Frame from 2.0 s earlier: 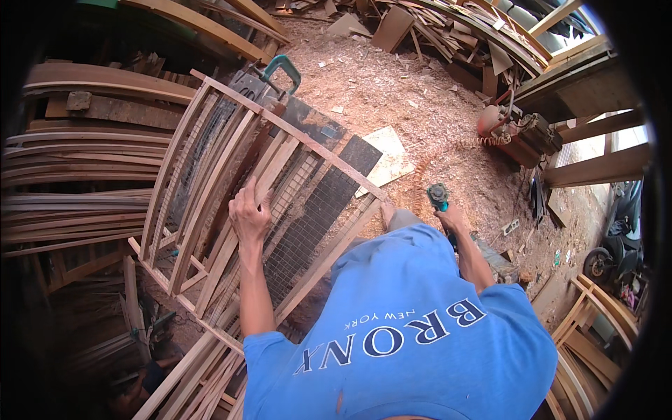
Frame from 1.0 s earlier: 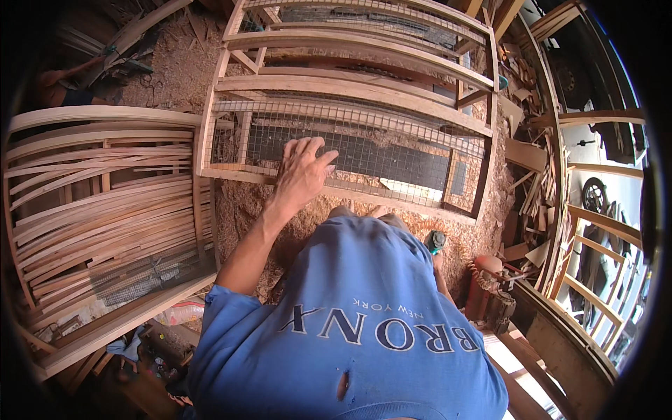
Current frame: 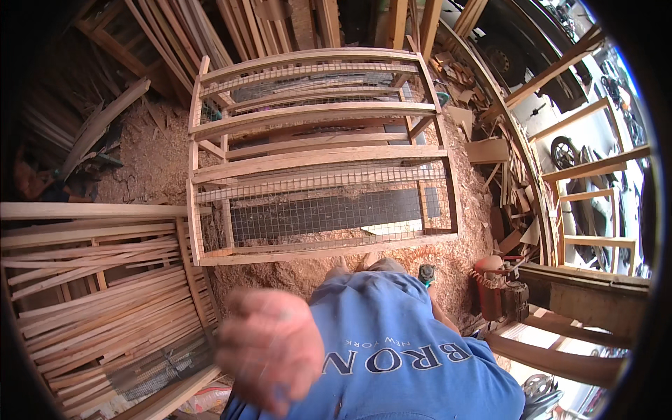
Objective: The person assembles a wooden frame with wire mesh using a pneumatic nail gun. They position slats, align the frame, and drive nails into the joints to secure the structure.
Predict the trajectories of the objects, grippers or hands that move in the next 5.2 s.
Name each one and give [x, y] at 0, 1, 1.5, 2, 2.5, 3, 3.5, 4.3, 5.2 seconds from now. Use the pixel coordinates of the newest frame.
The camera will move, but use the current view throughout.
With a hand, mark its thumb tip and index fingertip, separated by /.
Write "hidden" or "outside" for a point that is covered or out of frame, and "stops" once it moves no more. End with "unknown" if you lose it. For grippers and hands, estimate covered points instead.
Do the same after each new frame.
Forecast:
teal pneumatic nail gun: [426, 275] [432, 265] [431, 268] [430, 271] [429, 274] [468, 265] [495, 151] [461, 98] [498, 169]
orange coiled air hose: [425, 253] hidden hidden hidden hidden hidden [486, 217] [483, 171] [481, 241]
left hand: [339, 331]/[330, 327] [360, 110]/[363, 97] [359, 112]/[368, 104] [361, 111]/[370, 104] [365, 119]/[369, 107] [363, 117]/[368, 106] [358, 116]/[369, 106] [357, 115]/[370, 107] [256, 128]/[263, 117]
right hand: [424, 287]/[428, 287] [449, 290]/[450, 293] [445, 268]/[447, 271] [440, 271]/[443, 273] [424, 279]/[426, 282] [464, 261]/[466, 265] [488, 161]/[492, 157] [457, 108]/[470, 116] [491, 176]/[495, 174]

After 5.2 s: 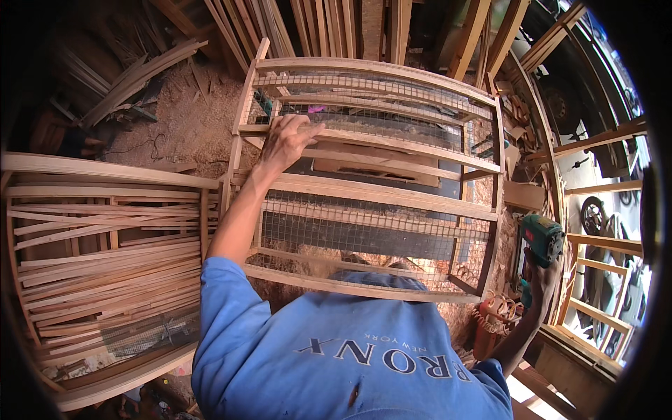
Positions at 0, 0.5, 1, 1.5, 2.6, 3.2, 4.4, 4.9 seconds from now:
teal pneumatic nail gun: [538, 247] [540, 233] [524, 204] [494, 159] [513, 171] [500, 166] [505, 164] [506, 164]
orange coiled air hose: [499, 310] [472, 279] [509, 285] [513, 255] [520, 258] [520, 252] [523, 255] [526, 253]
left hand: [311, 137]/[322, 128] [306, 137]/[319, 128] [369, 141]/[370, 133] [370, 147]/[373, 133] [415, 148]/[430, 143] [414, 146]/[441, 148] [432, 156]/[442, 146] [430, 151]/[439, 146]
right hand: [529, 253]/[532, 249] [526, 241]/[536, 232] [514, 220]/[522, 206] [488, 178]/[494, 171] [505, 187]/[514, 181] [494, 183]/[501, 176] [499, 181]/[508, 176] [501, 185]/[506, 174]

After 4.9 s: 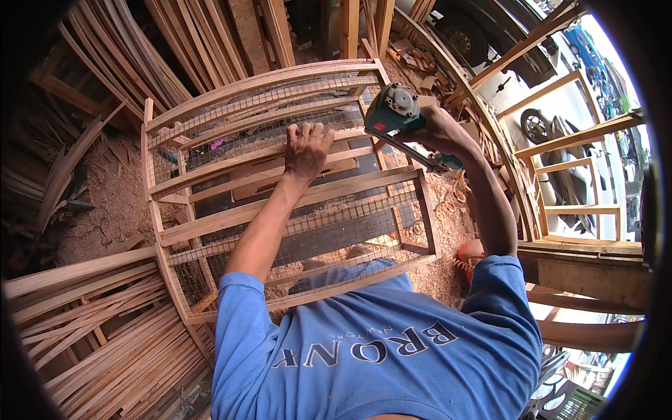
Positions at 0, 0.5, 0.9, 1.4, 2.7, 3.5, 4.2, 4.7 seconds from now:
teal pneumatic nail gun: [399, 119] [392, 117] [390, 112] [389, 112] [349, 120] [336, 124] [335, 120] [352, 121]
orange coiled air hose: [458, 194] [454, 197] [458, 187] [457, 186] [430, 201] [411, 226] [412, 224] [428, 200]
left hand: [324, 140]/[330, 131] [324, 142]/[336, 129] [328, 141]/[335, 128] [328, 140]/[335, 128] [274, 156]/[271, 148] [272, 158]/[272, 155] [269, 155]/[272, 152] [272, 158]/[269, 150]
right hand: [400, 141]/[405, 127] [393, 136]/[402, 129] [392, 130]/[395, 124] [391, 131]/[399, 126] [348, 145]/[367, 138] [335, 147]/[351, 136] [337, 141]/[350, 132] [348, 146]/[358, 134]

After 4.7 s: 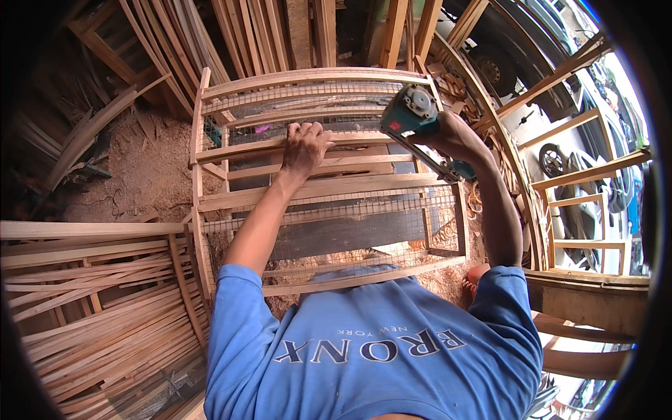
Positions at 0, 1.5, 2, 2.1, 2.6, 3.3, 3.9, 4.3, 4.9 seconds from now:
teal pneumatic nail gun: [416, 121] [377, 134] [327, 113] [325, 115] [330, 119] [512, 277] [486, 310] [249, 90] [226, 140]
orange coiled air hose: [472, 197] hidden hidden hidden hidden [461, 306] [424, 365] [315, 282] [291, 230]
left hand: [327, 146]/[327, 137] [263, 146]/[281, 130] [267, 146]/[281, 131] [267, 146]/[281, 131] [267, 147]/[282, 131] [261, 155]/[264, 135] [215, 164]/[214, 148] [211, 153]/[219, 149] [214, 156]/[217, 155]
right hand: [411, 141]/[417, 134] [377, 160]/[383, 140] [325, 135]/[339, 128] [321, 137]/[335, 128] [327, 142]/[338, 132] [502, 275]/[506, 273] [470, 328]/[477, 319] [241, 137]/[274, 124] [221, 163]/[240, 156]

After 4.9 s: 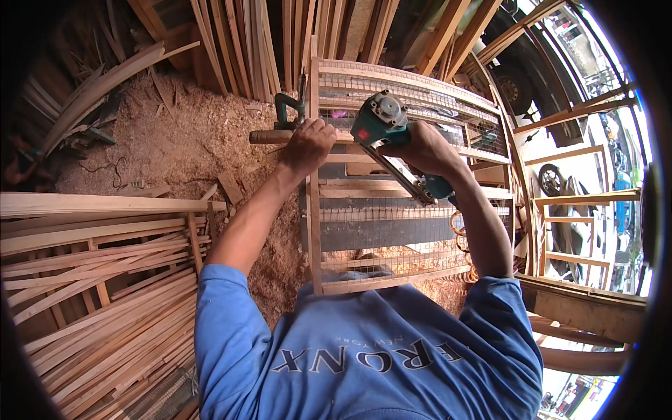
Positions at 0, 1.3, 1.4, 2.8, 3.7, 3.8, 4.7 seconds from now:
teal pneumatic nail gun: [386, 129] [435, 125] [440, 129] [511, 311] [523, 293] [519, 285] [517, 181]
orange coiled air hose: [460, 229] [481, 246] [479, 253] [484, 277] [511, 268] [513, 261] hidden
left hand: [328, 137]/[331, 136] [331, 146]/[331, 138] [351, 148]/[350, 135] [403, 148]/[407, 136] [424, 140]/[419, 136] [427, 143]/[421, 138] [545, 141]/[535, 141]
right hand: [383, 153]/[394, 150] [426, 140]/[433, 142] [431, 143]/[441, 147] [506, 306]/[505, 310] [522, 290]/[518, 294] [518, 284]/[515, 288] [516, 185]/[516, 187]

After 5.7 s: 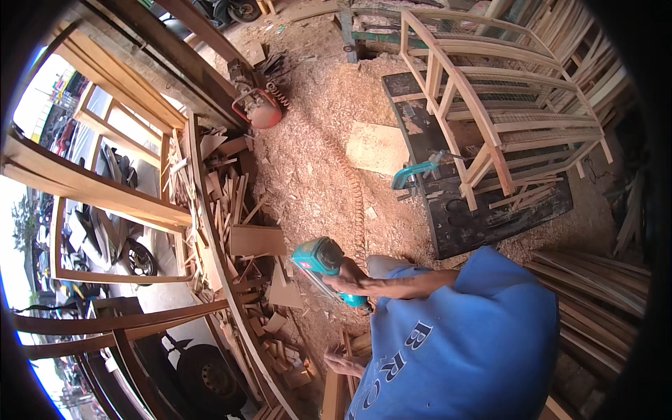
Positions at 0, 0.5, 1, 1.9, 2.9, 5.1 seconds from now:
teal pneumatic nail gun: [323, 265] [479, 272] [572, 282] [555, 221] [547, 218] [597, 186]
orange coiled air hose: [357, 205] [426, 195] [435, 264] [500, 232] [487, 234] [568, 193]
left hand: [321, 355]/[329, 346] [405, 272]/[401, 279] [460, 295]/[443, 289] [554, 178]/[561, 168] [569, 138]/[569, 128] [568, 149]/[566, 127]
right hand: [323, 281]/[314, 273] [491, 299]/[489, 288] [582, 277]/[580, 264] [560, 213]/[557, 209] [549, 218]/[545, 231] [576, 148]/[574, 133]

